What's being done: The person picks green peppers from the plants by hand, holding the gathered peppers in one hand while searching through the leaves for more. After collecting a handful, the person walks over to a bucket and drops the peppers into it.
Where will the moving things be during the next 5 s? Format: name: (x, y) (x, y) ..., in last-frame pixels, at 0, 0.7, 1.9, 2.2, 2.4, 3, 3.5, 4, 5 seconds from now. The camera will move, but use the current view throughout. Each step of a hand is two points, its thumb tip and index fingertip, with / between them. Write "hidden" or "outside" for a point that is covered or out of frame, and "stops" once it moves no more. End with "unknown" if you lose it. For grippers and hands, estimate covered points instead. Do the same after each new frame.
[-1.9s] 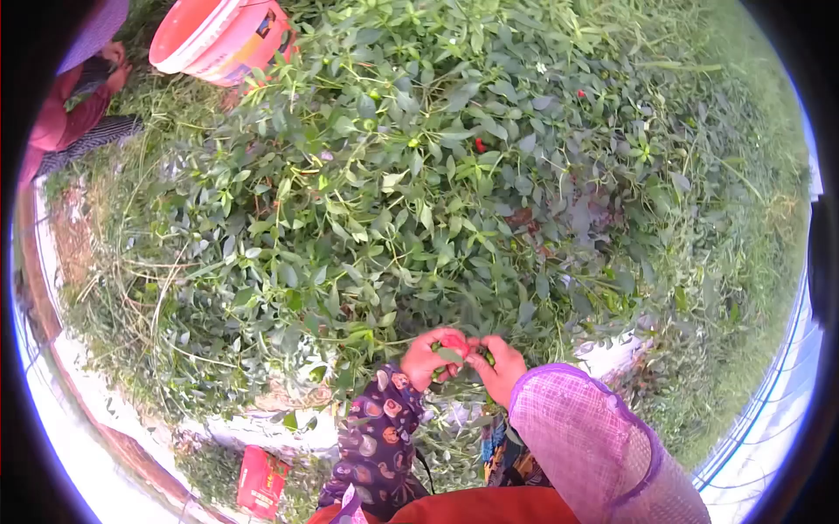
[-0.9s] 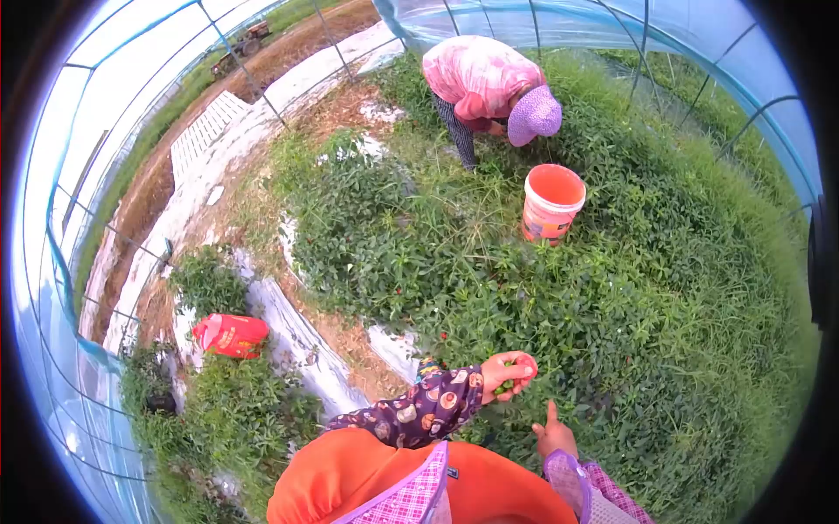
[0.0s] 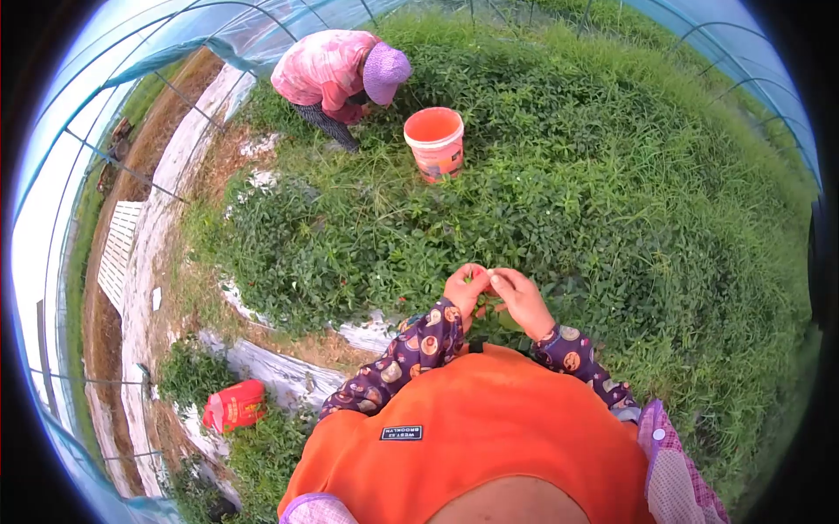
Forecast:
handful of red and green peppers: (477, 296) (454, 281) hidden hidden hidden hidden hidden hidden hidden
left hand: (489, 271)/(485, 276) (453, 255)/(456, 261) (405, 331)/(411, 337) (433, 342)/(431, 347) (444, 344)/(443, 350) (485, 337)/(484, 342) (600, 359)/(595, 362) (551, 401)/(544, 406) (523, 387)/(520, 389)
right hand: (498, 276)/(491, 277) (530, 307)/(529, 315) (591, 412)/(598, 408) (595, 404)/(594, 402) (576, 432)/(574, 430) (621, 423)/(618, 421) (678, 407)/(674, 405) (662, 400)/(657, 400) (624, 401)/(622, 402)

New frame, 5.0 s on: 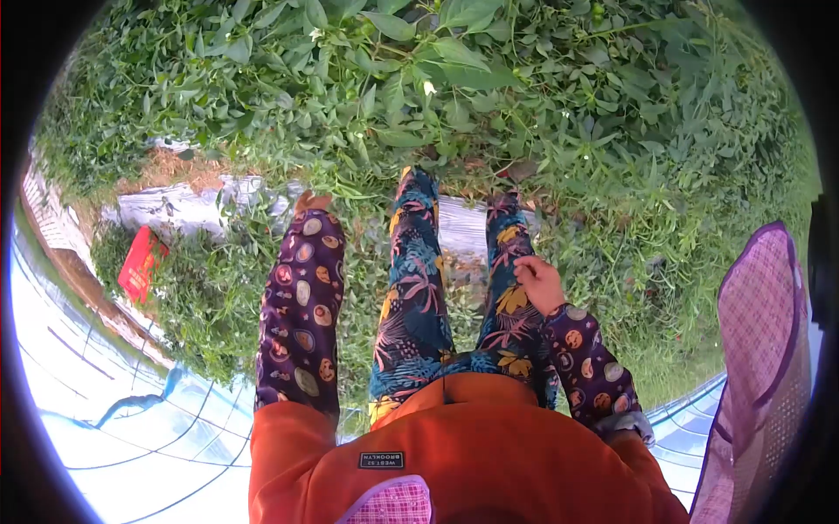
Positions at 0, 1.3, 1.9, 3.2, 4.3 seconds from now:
left hand: (327, 197)/(330, 195) (331, 99)/(335, 107) outside/(316, 0) (384, 134)/(403, 131) (534, 169)/(528, 161)
right hand: (519, 271)/(516, 266) (427, 127)/(418, 121) (435, 108)/(439, 89) (418, 147)/(426, 122) (579, 223)/(567, 215)

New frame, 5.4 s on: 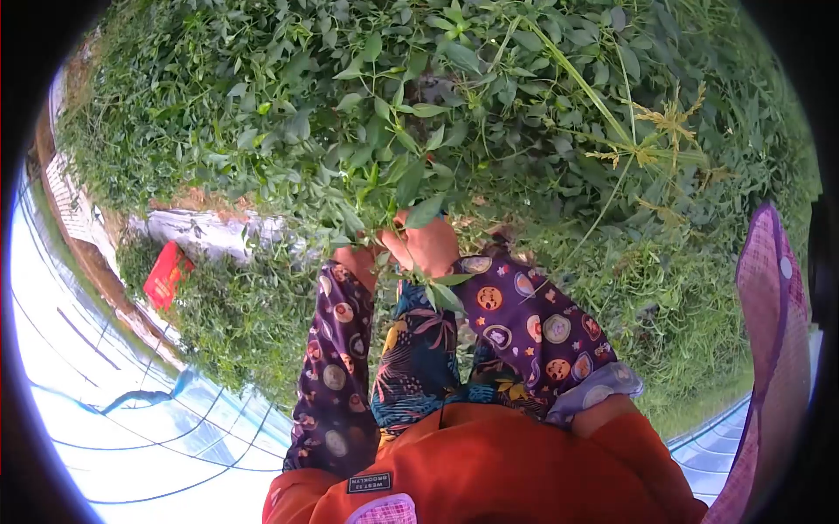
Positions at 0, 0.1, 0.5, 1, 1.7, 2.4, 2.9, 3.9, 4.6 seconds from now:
handful of green peppers: hidden hidden hidden (410, 258) hidden hidden (598, 210) hidden (633, 167)
left hand: (376, 229)/(383, 225) (373, 212)/(389, 212) (390, 219)/(390, 212) (363, 240)/(355, 230) (531, 242)/(542, 230) (543, 163)/(540, 146) (591, 210)/(597, 179) (549, 155)/(559, 134) (546, 175)/(558, 167)
right hand: (386, 237)/(393, 224) (399, 243)/(403, 226) (420, 275)/(417, 272) (388, 243)/(385, 239) (551, 97)/(566, 99) (605, 155)/(592, 152) (605, 190)/(599, 190) (572, 171)/(577, 166) (604, 143)/(609, 136)

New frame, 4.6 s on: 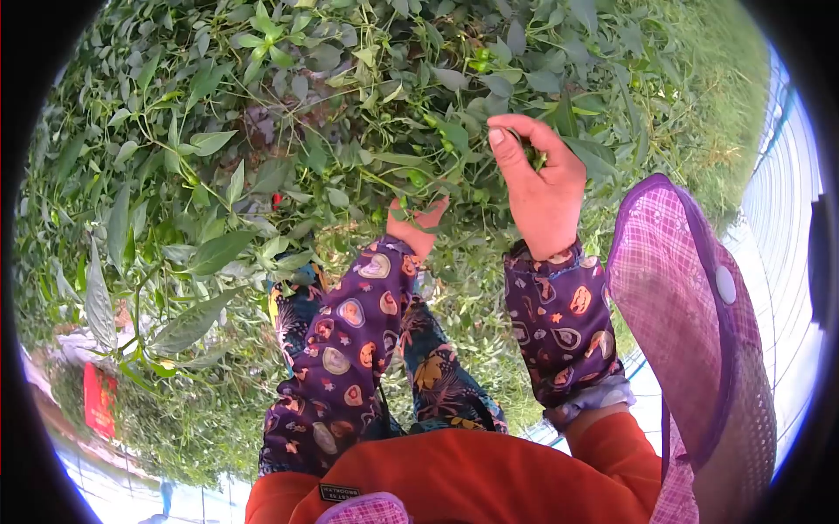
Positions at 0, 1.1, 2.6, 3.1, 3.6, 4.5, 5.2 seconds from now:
handful of green peppers: (536, 159) hidden (474, 265) (287, 187) (329, 177) (405, 162) (381, 248)
left hand: (419, 188)/(431, 172) (387, 213)/(385, 210) (456, 251)/(456, 246) (462, 252)/(461, 240) (444, 232)/(439, 199) (439, 232)/(415, 192) (434, 226)/(424, 200)
right hand: (490, 137)/(494, 125) (459, 191)/(451, 182) (454, 258)/(468, 241) (297, 185)/(281, 172) (438, 196)/(411, 172) (385, 178)/(376, 165) (382, 254)/(384, 235)

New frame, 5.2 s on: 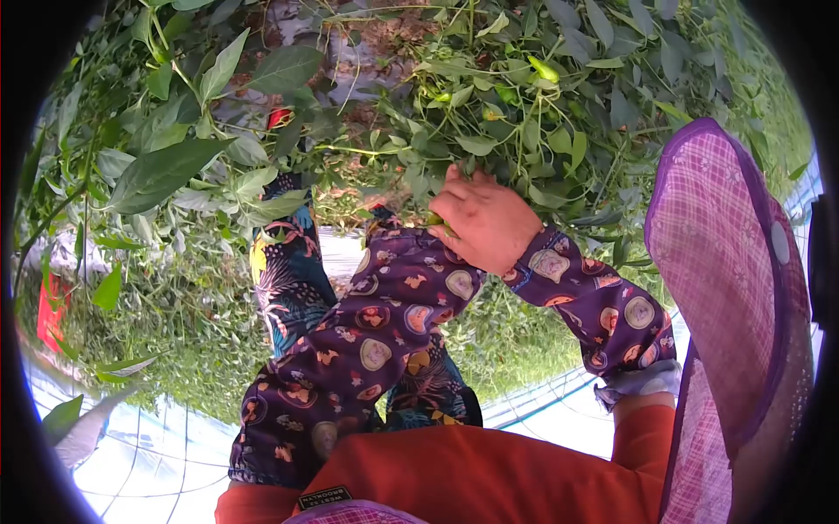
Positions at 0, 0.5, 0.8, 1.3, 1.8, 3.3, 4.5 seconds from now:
handful of green peppers: (439, 223) hidden hidden hidden (445, 85) (590, 34) hidden
left hand: (485, 209)/(483, 177) (494, 206)/(489, 181) (495, 209)/(489, 189) (492, 213)/(486, 203) (488, 206)/(482, 207) outside (587, 84)/(550, 46)
right hand: (439, 230)/(446, 208) (401, 88)/(408, 77) (404, 121)/(406, 118) (406, 113)/(407, 107) (420, 99)/(418, 89) outside (596, 38)/(605, 12)

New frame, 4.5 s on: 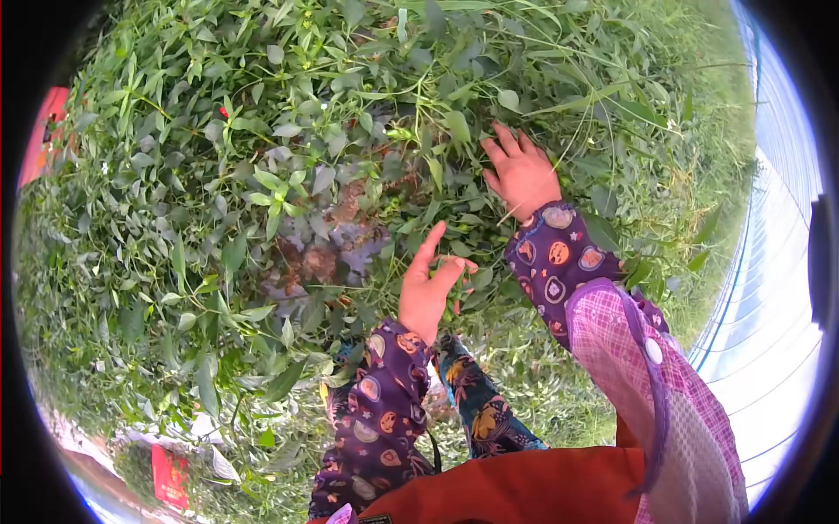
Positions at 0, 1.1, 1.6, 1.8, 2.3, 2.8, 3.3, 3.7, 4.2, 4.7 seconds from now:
handful of green peppers: hidden (423, 271) (418, 276) (408, 280) (361, 295) (295, 308) (326, 316) (307, 294) (294, 255) (371, 243)
sprig with green peppers: hidden (460, 66) (500, 147) (496, 163) (349, 230) (276, 245) (328, 294) hidden hidden hidden
left hand: (459, 259)/(441, 227) (422, 235)/(423, 212) (413, 227)/(415, 207) (404, 231)/(407, 210) (346, 255)/(360, 216) (255, 280)/(270, 252) (319, 284)/(340, 231) (310, 275)/(319, 253) (309, 249)/(306, 225) (393, 229)/(384, 217)
right hand: (491, 172)/(489, 140) (466, 88)/(457, 72) (501, 169)/(495, 134) (497, 177)/(497, 145) (384, 246)/(374, 228) (315, 241)/(303, 221) (354, 302)/(361, 288) (242, 55)/(252, 71) (383, 133)/(381, 112) (466, 93)/(464, 80)

